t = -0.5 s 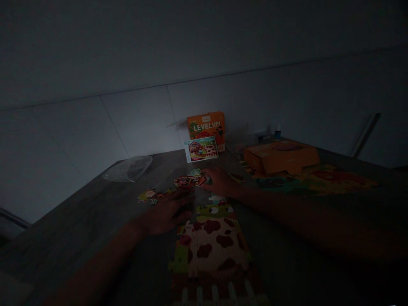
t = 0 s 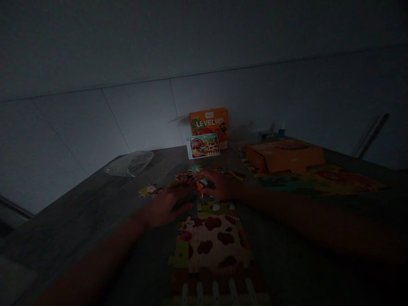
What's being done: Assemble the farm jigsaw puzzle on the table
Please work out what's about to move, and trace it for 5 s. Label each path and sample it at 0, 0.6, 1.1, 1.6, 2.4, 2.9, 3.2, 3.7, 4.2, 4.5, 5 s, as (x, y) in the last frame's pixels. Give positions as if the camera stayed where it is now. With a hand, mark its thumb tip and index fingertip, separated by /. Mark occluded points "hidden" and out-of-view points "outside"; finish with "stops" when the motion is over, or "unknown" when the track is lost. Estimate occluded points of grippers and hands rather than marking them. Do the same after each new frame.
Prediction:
red barn roof puzzle piece: (203, 185) (202, 190) (205, 189) (203, 189) (206, 191) (204, 190) (205, 192) (205, 193) (206, 186) (212, 166) (204, 178)
left hand: (191, 204)/(199, 189) (192, 206)/(202, 193) (192, 209)/(206, 192) (191, 210)/(203, 190) (193, 209)/(205, 191) (191, 209)/(208, 197) (192, 211)/(209, 203) (191, 211)/(207, 205) (191, 210)/(206, 200) (191, 211)/(204, 202) (192, 212)/(204, 204)
right hand: (202, 191)/(194, 179) (214, 179)/(207, 173) (205, 187)/(202, 188) (201, 190)/(198, 183) (204, 183)/(207, 186) (203, 183)/(209, 188) (203, 184)/(214, 190) (203, 191)/(203, 191) (207, 178)/(208, 181) (216, 160)/(216, 167) (205, 174)/(207, 176)

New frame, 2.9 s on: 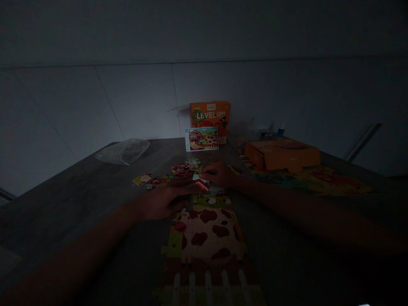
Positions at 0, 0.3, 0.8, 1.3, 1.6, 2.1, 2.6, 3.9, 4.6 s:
red barn roof puzzle piece: (201, 183) (202, 185) (202, 186) (203, 179) (210, 160) (201, 171) hidden hidden hidden
left hand: (187, 201)/(205, 190) (187, 202)/(205, 196) (187, 203)/(204, 198) (187, 202)/(202, 193) (187, 203)/(200, 195) (188, 203)/(200, 197) (181, 194)/(196, 189) (175, 186)/(176, 177) (175, 185)/(176, 178)
right hand: (200, 175)/(205, 182) (200, 177)/(211, 183) (199, 184)/(199, 184) (204, 171)/(205, 174) (214, 154)/(214, 161) (203, 167)/(205, 169) (198, 178)/(198, 179) (197, 165)/(191, 156) (215, 178)/(207, 169)

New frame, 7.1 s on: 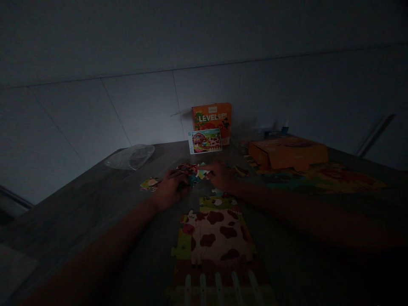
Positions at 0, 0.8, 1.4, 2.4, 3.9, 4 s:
light blue puzzle piece with green edge: (193, 179) (186, 182) (191, 189) (192, 177) (192, 200) (191, 200)
left hand: (188, 188)/(189, 187) (181, 174)/(185, 174) (189, 178)/(194, 176) (190, 178)/(189, 178) (189, 195)/(184, 202) (189, 195)/(183, 202)
right hand: (208, 175)/(197, 169) (206, 168)/(203, 161) (196, 184)/(193, 182) (201, 171)/(206, 182) (199, 182)/(211, 189) (199, 184)/(212, 189)

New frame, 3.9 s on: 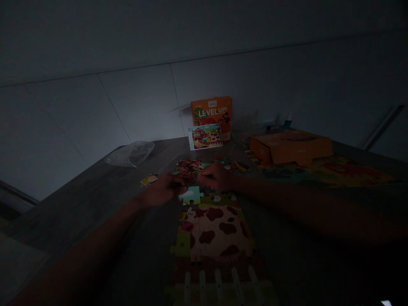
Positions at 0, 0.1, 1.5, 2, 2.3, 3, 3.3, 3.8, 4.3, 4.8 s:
light blue puzzle piece with green edge: (191, 196) (190, 196) (189, 201) (191, 202) (191, 200) (182, 191) (181, 191) (186, 194) stops
light blue sky puzzle piece: hidden hidden hidden hidden hidden (207, 167) (207, 167) (210, 160) (213, 153) (203, 174)
left hand: (189, 191)/(184, 198) (188, 191)/(183, 198) (185, 197)/(180, 199) (190, 210)/(185, 199) (190, 208)/(186, 196) (183, 186)/(180, 186) (186, 189)/(182, 185) (186, 188)/(186, 185) unknown
right hand: (199, 178)/(211, 184) (199, 180)/(212, 185) (195, 199)/(198, 192) (195, 197)/(197, 191) (196, 189)/(199, 190) (221, 153)/(215, 151) (233, 160)/(233, 158) (207, 169)/(206, 164) (218, 152)/(213, 147) (205, 171)/(202, 170)

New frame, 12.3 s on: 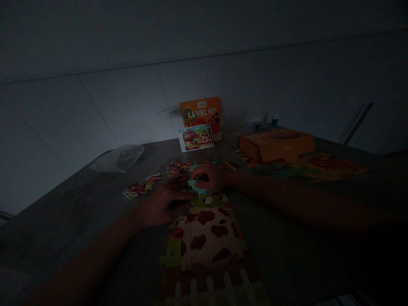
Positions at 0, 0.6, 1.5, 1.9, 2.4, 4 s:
left hand: (188, 205)/(199, 197) (186, 207)/(197, 198) (186, 208)/(197, 198) (187, 207)/(195, 195) (187, 208)/(195, 195) (175, 195)/(180, 195)
right hand: (196, 186)/(193, 184) (195, 185)/(192, 186) (202, 185)/(199, 189) (203, 187)/(208, 186) (204, 187)/(210, 182) (205, 195)/(203, 192)

